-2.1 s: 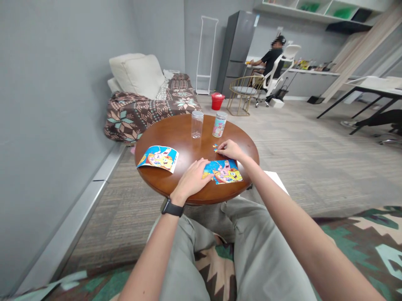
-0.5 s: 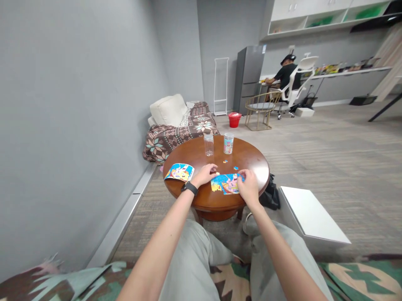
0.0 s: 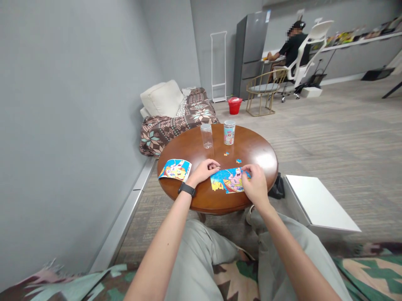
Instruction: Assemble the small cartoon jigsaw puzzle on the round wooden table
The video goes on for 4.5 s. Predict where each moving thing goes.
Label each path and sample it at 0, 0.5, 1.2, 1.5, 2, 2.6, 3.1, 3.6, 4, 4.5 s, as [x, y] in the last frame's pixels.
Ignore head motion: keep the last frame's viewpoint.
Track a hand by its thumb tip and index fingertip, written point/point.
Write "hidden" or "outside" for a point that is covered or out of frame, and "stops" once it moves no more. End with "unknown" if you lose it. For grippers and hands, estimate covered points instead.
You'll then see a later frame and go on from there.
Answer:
small blue and yellow puzzle piece: [219, 166] [215, 172] [209, 173] [211, 171] [213, 174] [214, 176] [214, 177] [214, 194] stops
left hand: [220, 170]/[219, 167] [218, 172]/[209, 172] [211, 170]/[205, 168] [210, 172]/[211, 170] [218, 181]/[218, 176] [219, 177]/[216, 176] [217, 177]/[213, 177] [214, 195]/[213, 194] [217, 200]/[214, 197] [215, 197]/[210, 196]

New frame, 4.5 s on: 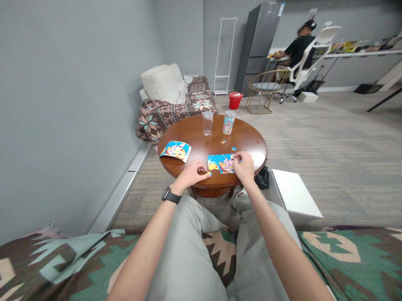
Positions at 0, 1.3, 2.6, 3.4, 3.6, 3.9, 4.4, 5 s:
left hand: [210, 175]/[207, 175] [212, 173]/[211, 167] [211, 173]/[212, 174] [214, 168]/[212, 157] [213, 168]/[213, 156] [213, 168]/[213, 157] [212, 167]/[212, 156] [210, 170]/[214, 157]
right hand: [237, 159]/[234, 159] [237, 159]/[234, 159] [236, 159]/[233, 160] [245, 157]/[239, 156] [243, 155]/[239, 155] [241, 152]/[238, 153] [226, 143]/[224, 141] [219, 145]/[219, 145]

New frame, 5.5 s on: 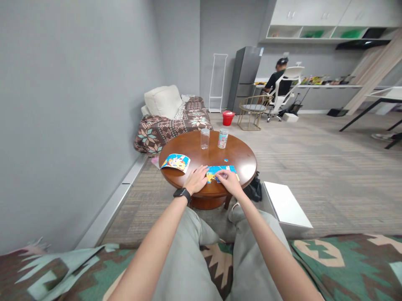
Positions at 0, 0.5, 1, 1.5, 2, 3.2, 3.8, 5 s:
left hand: [204, 177]/[210, 170] [204, 177]/[209, 170] [204, 177]/[209, 170] [205, 178]/[209, 169] [205, 178]/[209, 170] [206, 177]/[210, 170] [209, 180]/[210, 170] [212, 183]/[208, 167]
right hand: [216, 175]/[215, 177] [215, 178]/[214, 180] [215, 182]/[214, 182] [213, 183]/[214, 183] [213, 182]/[214, 184] [214, 182]/[210, 184] [214, 183]/[210, 185] [225, 161]/[225, 162]

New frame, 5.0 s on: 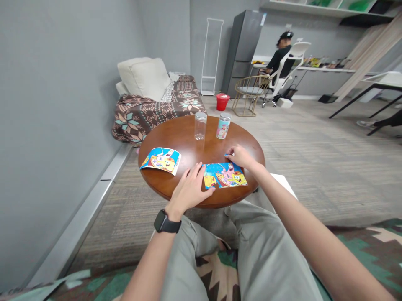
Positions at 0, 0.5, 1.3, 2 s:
small blue puzzle piece: [227, 156] [221, 160] [221, 179] [217, 182]
right hand: [227, 156]/[227, 157] [222, 162]/[220, 161] [221, 179]/[220, 178] [218, 181]/[217, 184]

